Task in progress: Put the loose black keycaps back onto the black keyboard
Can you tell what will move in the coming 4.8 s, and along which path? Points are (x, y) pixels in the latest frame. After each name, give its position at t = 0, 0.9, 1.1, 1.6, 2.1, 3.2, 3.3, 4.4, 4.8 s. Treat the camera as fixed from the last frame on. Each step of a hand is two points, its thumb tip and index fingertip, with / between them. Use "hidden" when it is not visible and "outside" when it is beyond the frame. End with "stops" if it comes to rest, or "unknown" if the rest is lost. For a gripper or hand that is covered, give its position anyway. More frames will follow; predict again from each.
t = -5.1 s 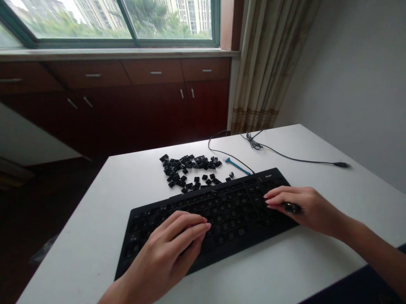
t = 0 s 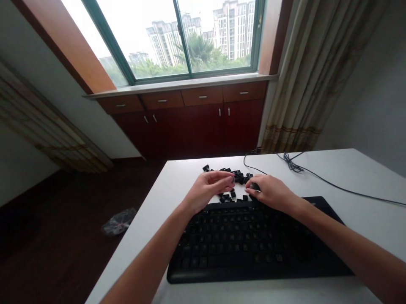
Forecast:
small black hand tool: (254, 187) (250, 190) (252, 191) (250, 213) (313, 198) (343, 211) (342, 211) (298, 188) (294, 186)
black keycap: (232, 180) (214, 186) (213, 189) (228, 202) (282, 189) (313, 207) (313, 207) hidden hidden
left hand: (231, 180)/(235, 177) (209, 191)/(214, 180) (211, 194)/(215, 181) (227, 209)/(233, 194) (239, 222)/(247, 211) (246, 237)/(261, 236) (247, 237)/(261, 237) (245, 196)/(252, 193) (254, 196)/(257, 197)
right hand: (247, 190)/(246, 190) (244, 194)/(242, 191) (242, 193)/(240, 190) (237, 210)/(227, 200) (287, 198)/(283, 190) (320, 215)/(313, 208) (320, 214)/(312, 209) (280, 187)/(281, 191) (277, 184)/(276, 186)

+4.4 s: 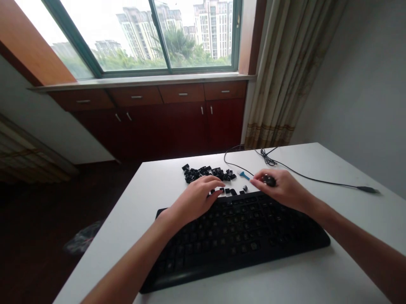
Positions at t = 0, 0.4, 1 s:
small black hand tool: (269, 181) (265, 179) (265, 213)
left hand: (222, 193)/(229, 190) (231, 193)/(234, 193) (219, 191)/(224, 188)
right hand: (253, 182)/(255, 186) (251, 179)/(251, 180) (249, 207)/(242, 193)

